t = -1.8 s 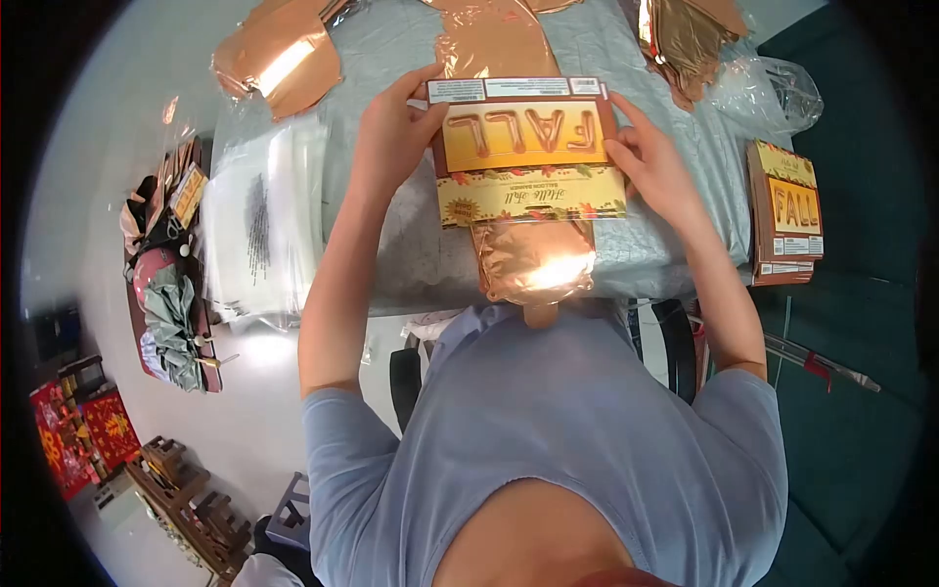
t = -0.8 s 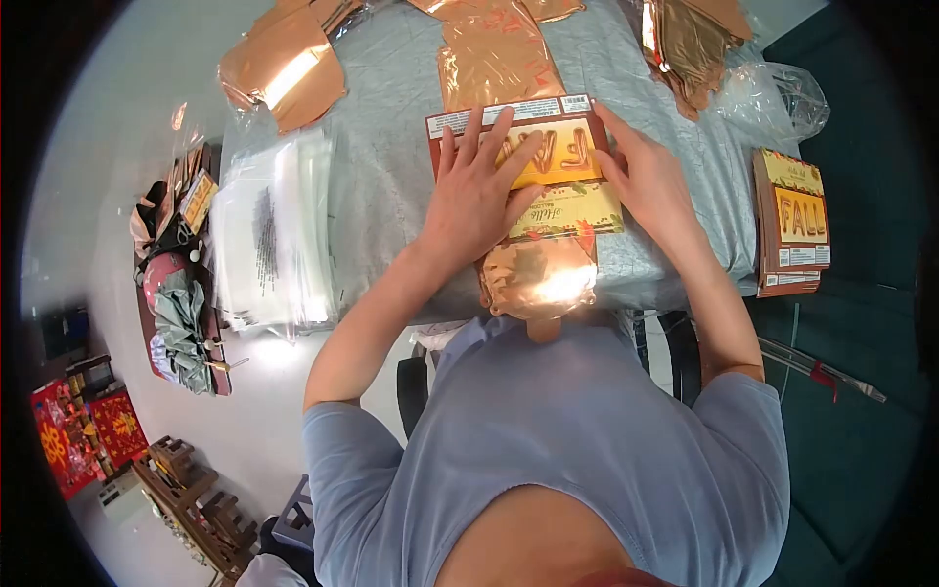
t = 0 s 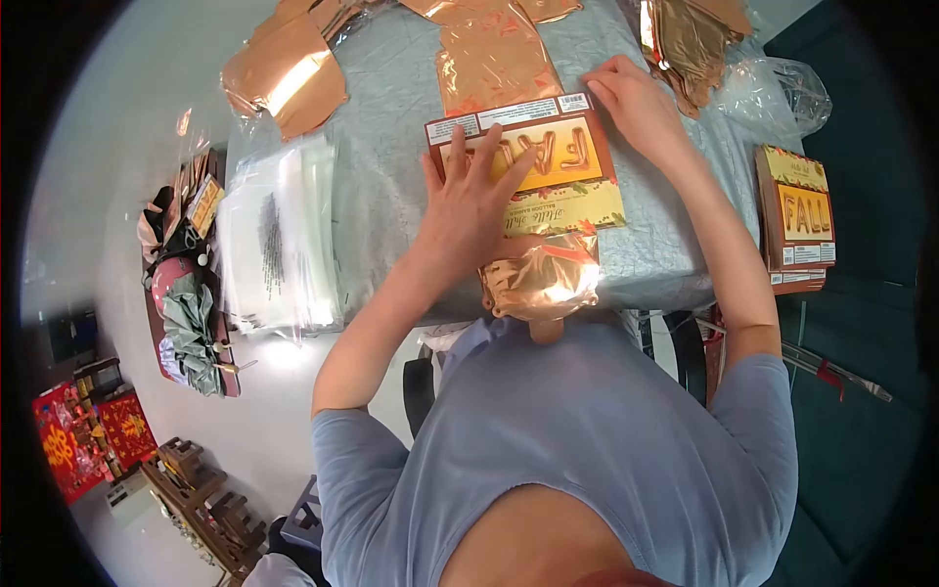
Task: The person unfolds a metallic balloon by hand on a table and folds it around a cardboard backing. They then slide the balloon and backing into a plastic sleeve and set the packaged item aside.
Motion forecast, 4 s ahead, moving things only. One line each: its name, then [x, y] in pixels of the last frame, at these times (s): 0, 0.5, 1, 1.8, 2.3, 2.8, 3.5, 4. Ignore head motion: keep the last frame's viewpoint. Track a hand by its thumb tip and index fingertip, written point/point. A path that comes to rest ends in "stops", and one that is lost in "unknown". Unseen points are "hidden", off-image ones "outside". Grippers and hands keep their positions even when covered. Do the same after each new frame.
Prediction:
rose-gold foil balloons: [519, 161] [519, 161] [519, 161] [519, 161] [519, 166] [517, 169] [528, 202] [527, 204]
left hand: [529, 242]/[535, 153] [519, 244]/[534, 162] [518, 246]/[528, 167] [528, 235]/[527, 165] [530, 224]/[529, 165] [529, 222]/[530, 168] [517, 219]/[498, 169] [502, 159]/[507, 123]
right hand: [594, 86]/[588, 77] [591, 119]/[580, 81] [586, 118]/[580, 94] [584, 119]/[582, 96] [538, 83]/[545, 75] [528, 87]/[529, 81] [574, 163]/[546, 137] [576, 163]/[545, 136]

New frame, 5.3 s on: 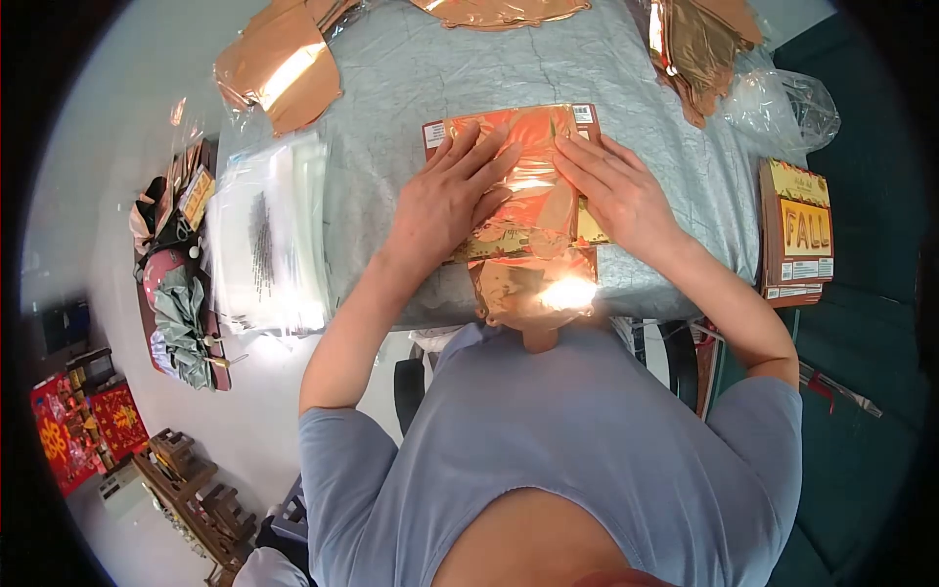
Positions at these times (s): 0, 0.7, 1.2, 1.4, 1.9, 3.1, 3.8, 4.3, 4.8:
yellow and brown FALL cardboard backing: [521, 179] [521, 179] [521, 179] [521, 179] [521, 179] [519, 184] [516, 189] [482, 185] [467, 189]
rose-gold foil balloons: [524, 208] [524, 209] [524, 209] [524, 209] [524, 209] [522, 217] [544, 203] [514, 181] [492, 179]
left hand: [504, 193]/[515, 147] [509, 195]/[516, 150] [511, 198]/[514, 154] [512, 200]/[514, 155] [515, 193]/[527, 143] [548, 107]/[542, 100] [483, 118]/[479, 127] [394, 159]/[399, 164] [375, 190]/[382, 193]
right hand: [596, 192]/[562, 156] [589, 191]/[563, 143] [591, 193]/[565, 147] [590, 194]/[565, 149] [590, 193]/[565, 152] [590, 194]/[566, 155] [592, 129]/[584, 104] [521, 128]/[535, 115] [499, 119]/[476, 99]

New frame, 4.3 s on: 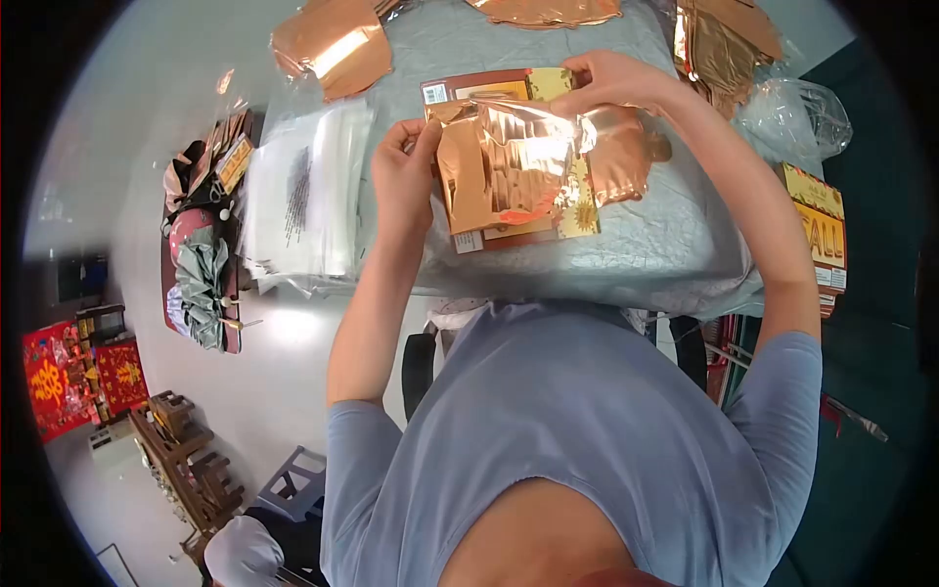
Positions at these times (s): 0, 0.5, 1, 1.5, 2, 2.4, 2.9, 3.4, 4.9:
yellow and brown FALL cardboard backing: [512, 157] [498, 158] [552, 162] [552, 163] [552, 165] [552, 165] [548, 162] [553, 78] [740, 156]
rose-gold foil balloons: [541, 157] [522, 152] [568, 140] [561, 141] stops
left hand: [436, 122]/[439, 129] [415, 146]/[420, 152] [477, 196]/[471, 191] [583, 291]/[603, 210] [585, 286]/[597, 207] [581, 285]/[596, 207] stops
right hand: [551, 108]/[565, 103] [532, 99]/[513, 82] [539, 93]/[545, 72] [524, 117]/[511, 113] [520, 56]/[525, 47] [584, 104]/[597, 102] [582, 106]/[591, 107] [606, 43]/[604, 47] [794, 117]/[782, 110]

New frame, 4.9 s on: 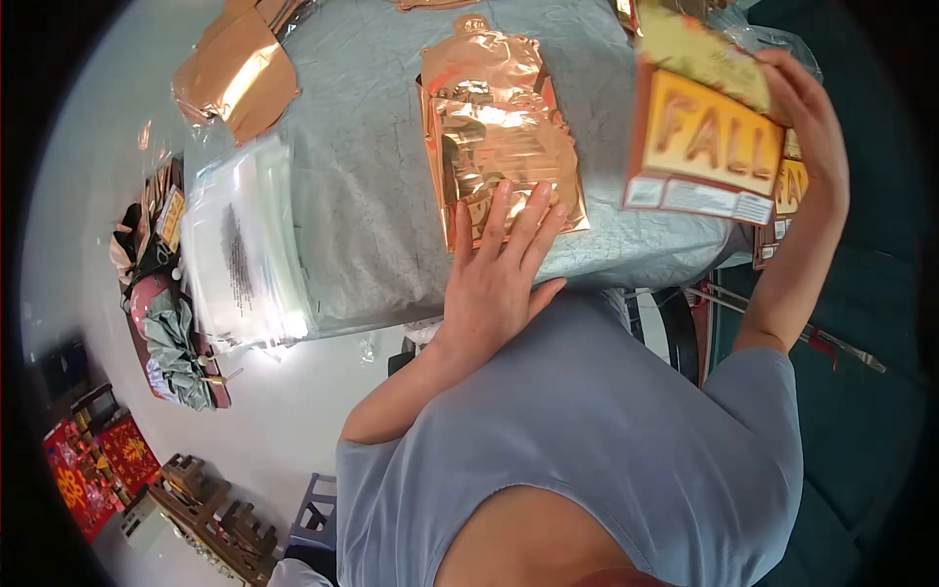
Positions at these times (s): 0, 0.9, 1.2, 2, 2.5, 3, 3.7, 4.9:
yellow and brown FALL cardboard backing: [710, 120] [786, 174] [783, 187] [788, 196] [785, 192] [713, 169] [692, 174] [692, 174]
right hand: [768, 74]/[753, 66] [753, 192]/[767, 147] [757, 241]/[768, 187] [752, 216]/[792, 196] [778, 208]/[787, 194] [744, 223]/[721, 152] [586, 232]/[572, 190] [551, 161]/[536, 105]

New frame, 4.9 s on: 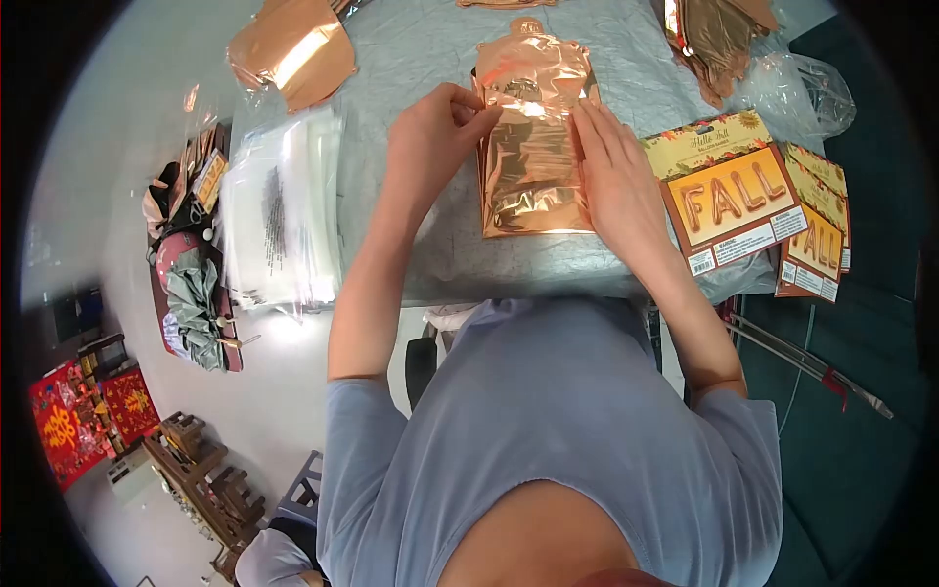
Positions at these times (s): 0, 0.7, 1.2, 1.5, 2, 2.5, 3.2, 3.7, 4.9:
yellow and brown FALL cardboard backing: [725, 191] [725, 191] [725, 191] [725, 191] [725, 191] [725, 191] [726, 184] [760, 226] [558, 216]
left hand: [493, 113]/[470, 110] [488, 105]/[477, 106] [484, 109]/[474, 106] [484, 111]/[473, 108] [517, 142]/[517, 106] [525, 181]/[531, 123] stops
right hand: [592, 163]/[582, 107] [589, 162]/[582, 107] [586, 162]/[582, 107] [585, 165]/[562, 113] [584, 172]/[550, 127] [579, 171]/[552, 128] [749, 142]/[770, 113] [785, 147]/[768, 130] [580, 200]/[571, 158]

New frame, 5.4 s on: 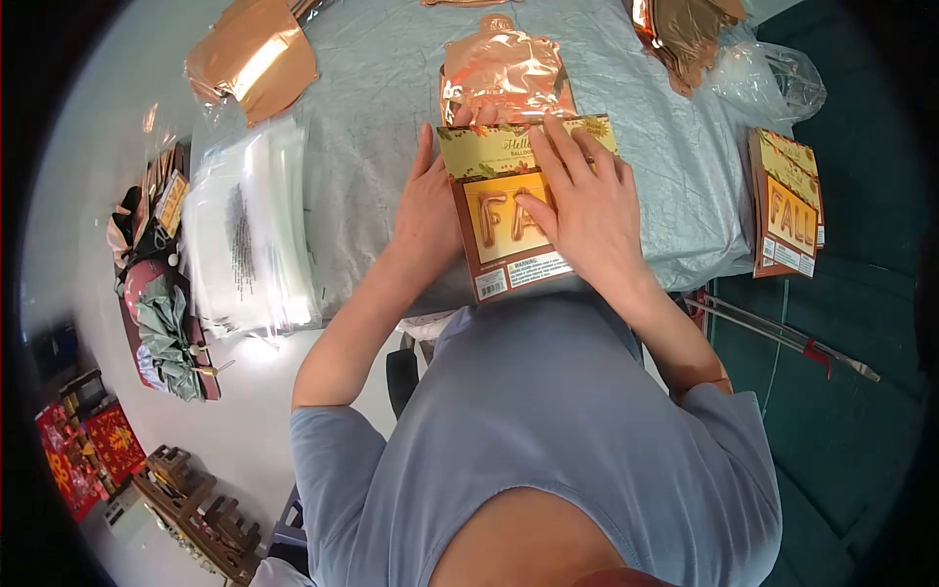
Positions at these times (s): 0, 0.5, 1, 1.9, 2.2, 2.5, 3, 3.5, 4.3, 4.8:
left hand: [500, 197]/[510, 133] [480, 191]/[490, 134] [512, 233]/[514, 165] [519, 246]/[519, 168] stops
right hand: [527, 197]/[539, 131] [527, 190]/[530, 126] [535, 185]/[528, 127] [549, 149]/[531, 119] [531, 141]/[500, 109] [506, 131]/[479, 109] [497, 107]/[482, 103] [501, 93]/[486, 100] [546, 50]/[547, 47] [520, 57]/[527, 55]

